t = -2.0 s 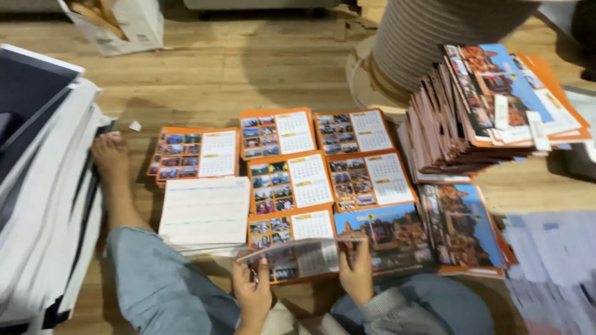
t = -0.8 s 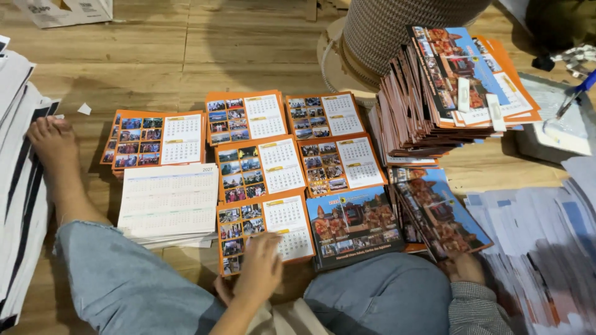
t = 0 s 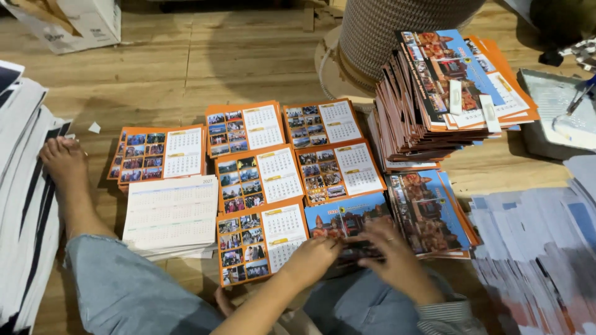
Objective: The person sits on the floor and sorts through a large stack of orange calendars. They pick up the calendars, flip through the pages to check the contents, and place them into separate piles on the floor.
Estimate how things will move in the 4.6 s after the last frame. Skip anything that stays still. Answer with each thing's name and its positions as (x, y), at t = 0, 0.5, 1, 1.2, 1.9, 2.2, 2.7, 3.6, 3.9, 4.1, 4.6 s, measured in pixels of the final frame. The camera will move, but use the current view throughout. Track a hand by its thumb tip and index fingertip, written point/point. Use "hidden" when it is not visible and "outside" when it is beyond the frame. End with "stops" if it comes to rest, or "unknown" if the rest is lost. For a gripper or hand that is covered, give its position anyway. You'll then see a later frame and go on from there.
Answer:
calendar page set with blue cover: (350, 226) (355, 148) (342, 167) (344, 171) (345, 174) (346, 175) (381, 142) (270, 236) (268, 238) (267, 238) (266, 229)
left hand: (327, 254)/(339, 248) (323, 197)/(322, 187) (320, 200)/(325, 198) (330, 198)/(331, 194) (302, 146)/(301, 132) (304, 139)/(306, 141) (313, 147)/(316, 150) (244, 285)/(252, 265) (245, 286)/(241, 270) (236, 280)/(239, 278) (248, 237)/(249, 228)
right hand: (364, 258)/(364, 228) (372, 182)/(362, 163) (342, 194)/(337, 184) (342, 200)/(337, 187) (349, 199)/(347, 192) (356, 193)/(355, 190) (403, 183)/(405, 167) (281, 259)/(260, 245) (272, 272)/(260, 246) (275, 265)/(260, 246) (292, 253)/(280, 246)

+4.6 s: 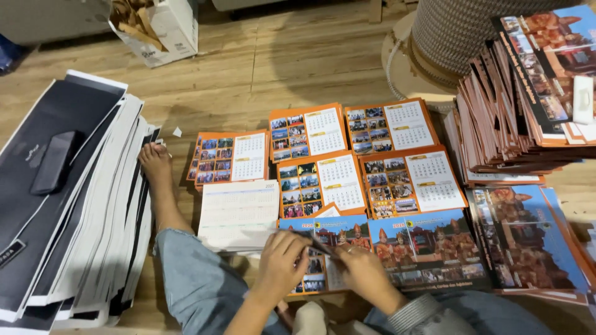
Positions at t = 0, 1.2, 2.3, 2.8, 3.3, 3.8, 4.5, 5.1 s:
calendar page set with blue cover: (324, 240) (355, 178) (383, 171) (342, 203) (338, 206) (343, 194) (308, 255) (330, 230)
left hand: (305, 250)/(307, 241) (329, 220)/(333, 215) (293, 165)/(299, 164) (315, 218)/(315, 215) (262, 177)/(257, 178) (262, 168)/(261, 172) (263, 271)/(261, 263) (274, 247)/(258, 239)
right hand: (350, 266)/(338, 258) (366, 221)/(375, 195) (400, 214)/(397, 194) (338, 242)/(343, 222) (354, 239)/(340, 221) (364, 224)/(358, 213) (331, 281)/(312, 266) (346, 261)/(353, 274)

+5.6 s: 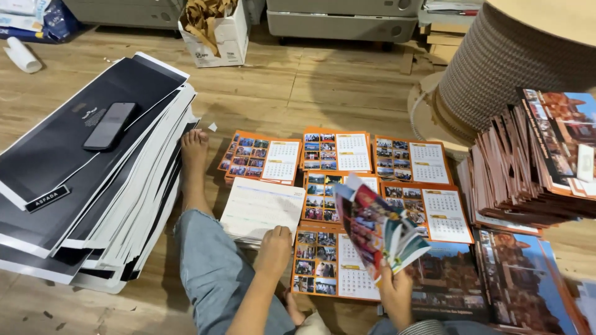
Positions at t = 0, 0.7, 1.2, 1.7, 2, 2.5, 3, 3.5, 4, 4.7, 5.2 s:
calendar page set with blue cover: (377, 228) (363, 234) (321, 266) (348, 255) (337, 266) (337, 268) (478, 256) (525, 291) (537, 293) (512, 273) (522, 279)
calendar page set with blue cover: (438, 281) (438, 281) (438, 281) (438, 281) (438, 281) (438, 281) (438, 281) (438, 281) (438, 281) (438, 281) (425, 273)
left hand: (283, 240)/(287, 239) (319, 279)/(310, 253) (290, 265)/(288, 260) (301, 263)/(300, 255) (302, 269)/(295, 250) (308, 269)/(305, 265) (303, 263)/(301, 249) (319, 273)/(319, 258) (328, 284)/(328, 263) (387, 298)/(400, 282) (400, 308)/(405, 307)
right hand: (383, 265)/(380, 272) (379, 272)/(380, 252) (321, 322)/(307, 297) (394, 258)/(401, 253) (380, 270)/(387, 246) (379, 271)/(381, 265) (502, 287)/(514, 277) outside/(534, 331) outside/(533, 334) (527, 292)/(541, 287) (518, 289)/(515, 279)

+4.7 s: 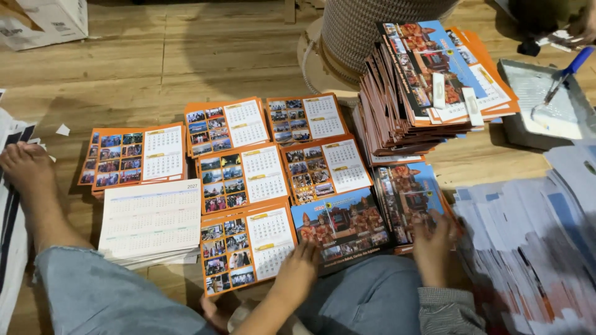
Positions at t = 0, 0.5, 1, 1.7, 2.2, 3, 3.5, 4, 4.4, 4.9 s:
calendar page set with blue cover: (341, 229) (349, 222) (363, 198) (342, 145) (362, 143) (360, 141) (372, 126) (317, 188) (274, 236) (256, 253)
left hand: (309, 266)/(318, 247) (323, 271)/(328, 268) (341, 220)/(337, 212) (310, 199)/(314, 197) (315, 190)/(318, 185) (279, 143)/(281, 144) (281, 118)/(277, 122) (268, 233)/(264, 231) (238, 293)/(220, 254) (220, 294)/(220, 254)
right hand: (420, 221)/(430, 212) (413, 221)/(410, 212) (362, 227)/(352, 205) (335, 188)/(333, 176) (330, 193)/(337, 182) (335, 188)/(336, 182) (356, 168)/(358, 165) (291, 234)/(284, 213) (276, 256)/(266, 254) (274, 274)/(264, 263)

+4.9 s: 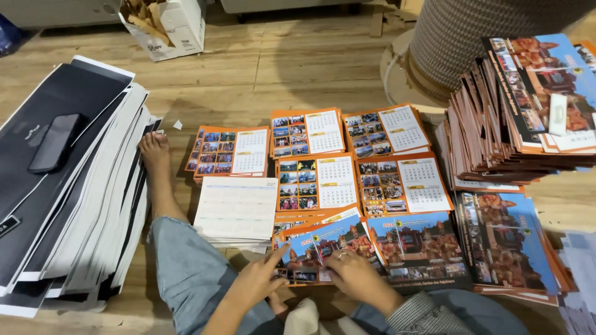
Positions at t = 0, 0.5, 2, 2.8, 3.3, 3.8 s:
calendar page set with blue cover: (328, 249) (315, 249) (383, 181) (343, 207) (336, 212) (338, 214)
left hand: (283, 283)/(288, 246) (280, 281)/(291, 268) (327, 222)/(340, 208) (313, 188)/(311, 190) (296, 156)/(300, 143) (301, 149)/(304, 146)
right hand: (334, 277)/(325, 264) (316, 282)/(309, 264) (399, 216)/(400, 195) (346, 236)/(331, 222) (341, 241)/(337, 225) (344, 240)/(337, 223)

